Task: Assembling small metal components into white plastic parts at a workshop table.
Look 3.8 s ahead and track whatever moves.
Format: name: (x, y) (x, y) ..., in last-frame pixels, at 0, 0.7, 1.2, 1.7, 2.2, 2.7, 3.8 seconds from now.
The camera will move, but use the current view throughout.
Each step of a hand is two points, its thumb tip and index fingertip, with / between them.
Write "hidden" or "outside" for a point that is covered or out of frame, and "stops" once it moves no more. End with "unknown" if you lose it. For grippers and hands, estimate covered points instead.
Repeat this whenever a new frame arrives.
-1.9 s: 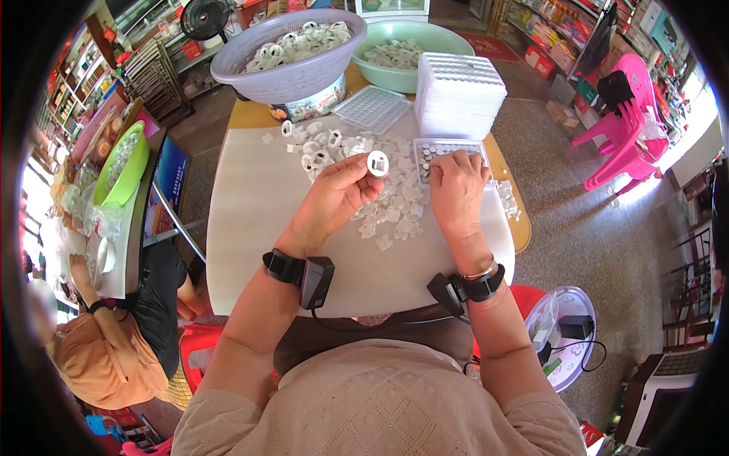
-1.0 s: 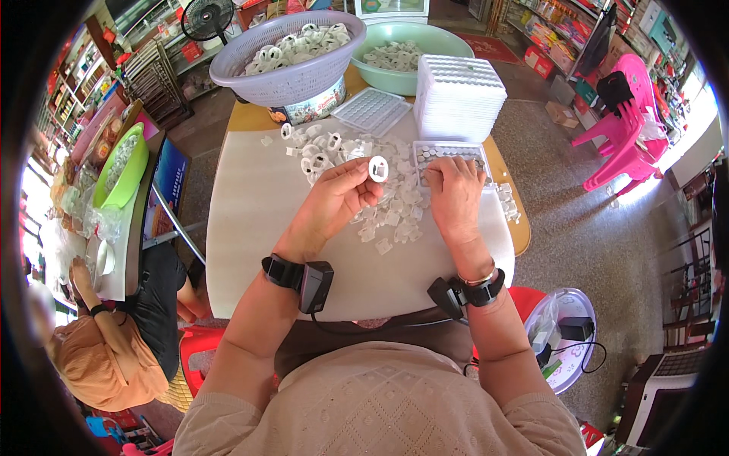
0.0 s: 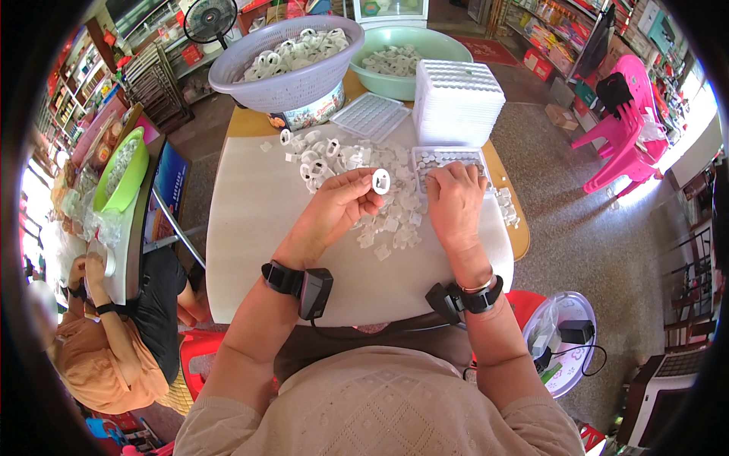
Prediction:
white plastic ring housing: (380, 181) (381, 183) (384, 186) (389, 192) (390, 193) (394, 205) (379, 179)
left hand: (366, 178)/(383, 173) (366, 179)/(383, 175) (370, 184)/(389, 179) (375, 188)/(394, 182) (376, 188)/(394, 184) (385, 195)/(401, 197) (365, 179)/(381, 174)
right hand: (435, 179)/(435, 177) (437, 187)/(437, 187) (430, 183)/(438, 182) (413, 197)/(410, 190) (401, 195)/(403, 194) (402, 204)/(408, 196) (449, 203)/(450, 202)

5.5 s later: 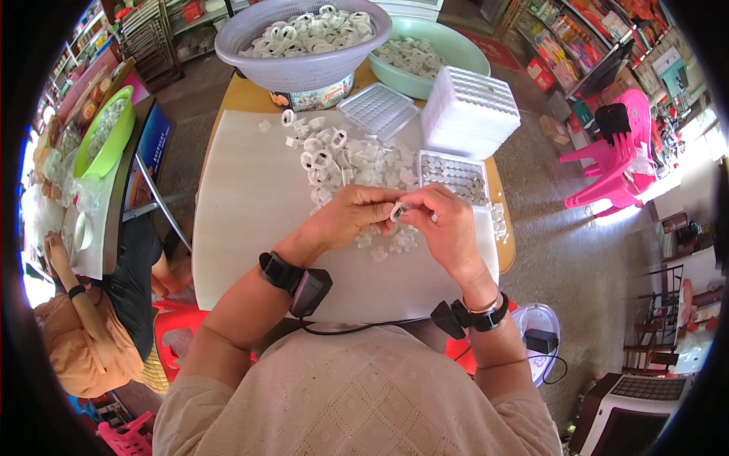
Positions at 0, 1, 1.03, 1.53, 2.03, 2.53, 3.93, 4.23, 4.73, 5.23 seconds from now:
white plastic ring housing: (399, 211) (402, 202) (402, 203) (401, 208) (404, 195) (398, 190) (402, 201) (408, 212) (408, 213) (404, 209)
small translucent plastic cover: hidden hidden hidden hidden hidden hidden (433, 241) (413, 216) (410, 212) (406, 205)
left hand: (394, 206)/(410, 199) (391, 200)/(403, 199) (391, 199)/(402, 198) (388, 192)/(405, 197) (392, 194)/(408, 188) (385, 187)/(400, 183) (391, 199)/(406, 192) (398, 210)/(413, 202) (401, 214)/(415, 205) (400, 213)/(407, 200)
right hand: (408, 215)/(410, 204) (406, 214)/(409, 193) (406, 214)/(411, 193) (408, 202)/(414, 183) (419, 203)/(418, 196) (414, 247)/(415, 238) (443, 253)/(443, 247) (429, 228)/(431, 220) (422, 223)/(424, 212) (416, 215)/(422, 206)

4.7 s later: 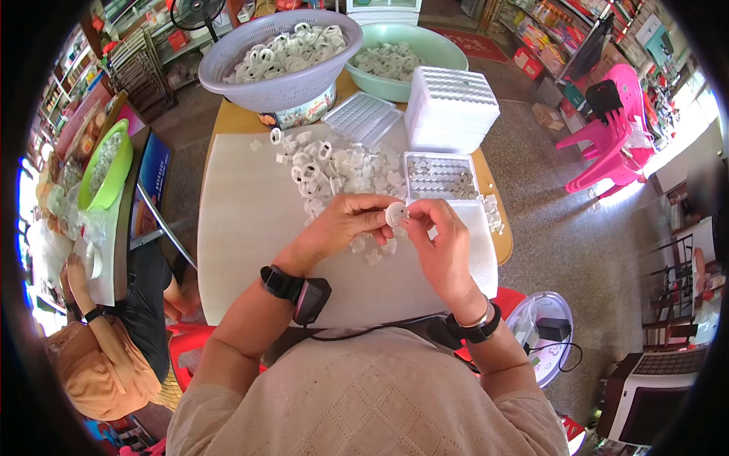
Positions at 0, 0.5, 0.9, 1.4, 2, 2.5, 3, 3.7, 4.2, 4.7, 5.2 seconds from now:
white plastic ring housing: hidden hidden hidden hidden hidden hidden (332, 219) (381, 192) (380, 199) (377, 202) (378, 213)
left hand: (389, 216)/(403, 206) (389, 215)/(395, 202) (387, 215)/(394, 203) (391, 214)/(397, 207) (331, 158)/(342, 160) (318, 155)/(326, 155) (315, 154)/(321, 154) (360, 182)/(370, 172) (372, 189)/(375, 186) (363, 186)/(381, 197) (366, 200)/(384, 203)
right hand: (410, 222)/(410, 212) (404, 215)/(410, 206) (400, 217)/(405, 206) (414, 210)/(416, 201) (393, 204)/(389, 193) (372, 179)/(364, 166) (343, 220)/(339, 211) (390, 187)/(385, 185) (391, 202)/(391, 196) (395, 202)/(391, 194) (398, 209)/(394, 198)

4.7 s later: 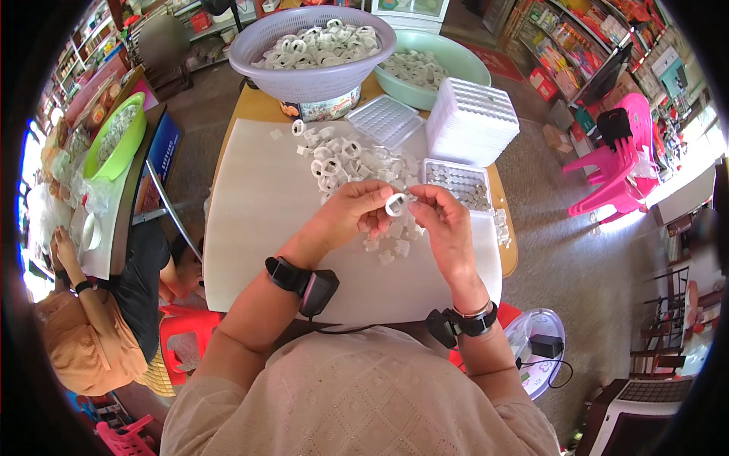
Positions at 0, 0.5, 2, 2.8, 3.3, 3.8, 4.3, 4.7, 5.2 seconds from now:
white plastic ring housing: (396, 204) (395, 214) (402, 222) (400, 213) (400, 208) (397, 205) (399, 204) (400, 211) (398, 217)
left hand: (385, 187)/(400, 199) (386, 201)/(402, 205) (398, 214)/(411, 213) (392, 206)/(406, 204) (390, 202)/(406, 200) (387, 200)/(403, 198) (389, 199)/(407, 198) (390, 205)/(407, 200) (394, 208)/(407, 210)
right hand: (414, 206)/(411, 198) (416, 213)/(413, 202) (408, 219)/(413, 216) (465, 200)/(465, 196) (455, 197)/(454, 197) (448, 198)/(449, 196) (412, 209)/(414, 202) (410, 215)/(413, 201) (408, 220)/(410, 212)

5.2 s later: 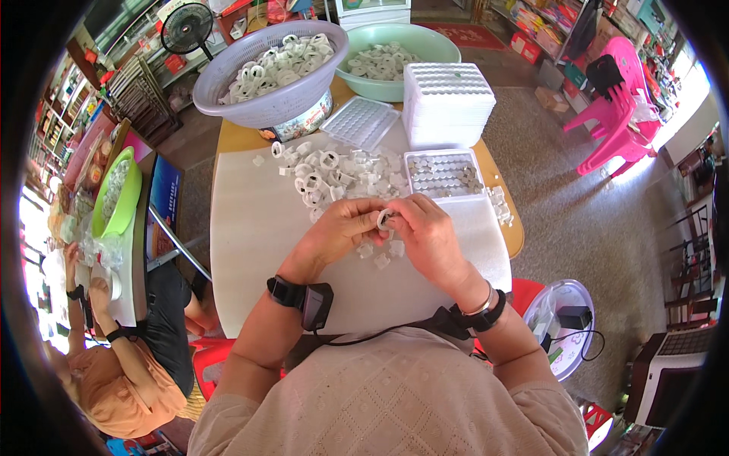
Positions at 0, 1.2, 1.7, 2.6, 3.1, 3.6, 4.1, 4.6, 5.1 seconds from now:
white plastic ring housing: (385, 219) (383, 207) (385, 211) (378, 189) (380, 196) (378, 195) (380, 197) (378, 197) (391, 206)
small translucent plastic cover: hidden hidden hidden hidden (418, 248) (419, 255) (445, 240) (452, 234) (426, 221)
left hand: (379, 211)/(395, 209) (371, 202)/(384, 197) (371, 199)/(388, 200) (364, 194)/(379, 179) (366, 201)/(384, 186) (367, 198)/(382, 185) (368, 201)/(383, 187) (366, 200)/(381, 187) (378, 208)/(393, 196)
right hand: (395, 219)/(395, 211) (393, 217)/(398, 198) (392, 217)/(396, 202) (403, 246)/(400, 240) (431, 249)/(428, 241) (432, 262)/(431, 254) (460, 248)/(460, 246) (469, 236)/(464, 228) (441, 230)/(440, 223)

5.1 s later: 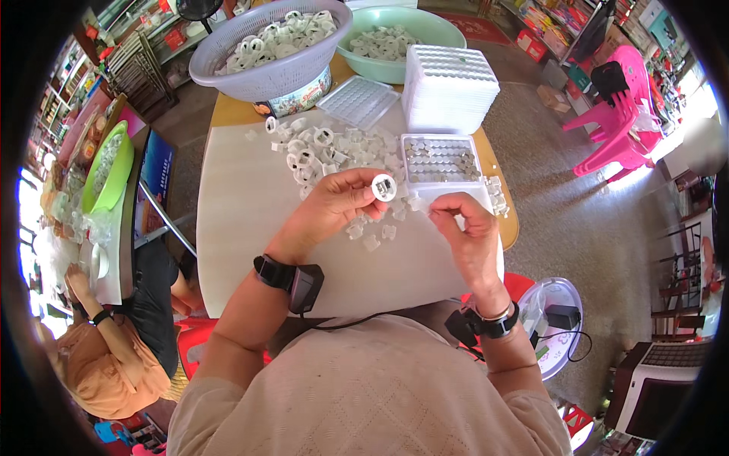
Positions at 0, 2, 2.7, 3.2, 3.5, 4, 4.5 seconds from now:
white plastic ring housing: (384, 187) (387, 194) (412, 98) hidden hidden hidden hidden
white plastic ring housing: hidden hidden hidden hidden hidden (346, 158) (369, 178)
small translucent plastic cover: (419, 205) (388, 190) (412, 96) hidden hidden hidden hidden
left hand: (371, 188)/(387, 177) (380, 195)/(384, 189) (357, 168)/(366, 173) (314, 142)/(324, 141) (343, 178)/(345, 159) (340, 157)/(349, 149) (353, 169)/(369, 168)
right hand: (435, 216)/(434, 208) (395, 200)/(397, 198) (426, 122)/(428, 93) (379, 197)/(376, 187) (378, 180)/(372, 171) (389, 187)/(386, 171) (380, 179)/(380, 171)

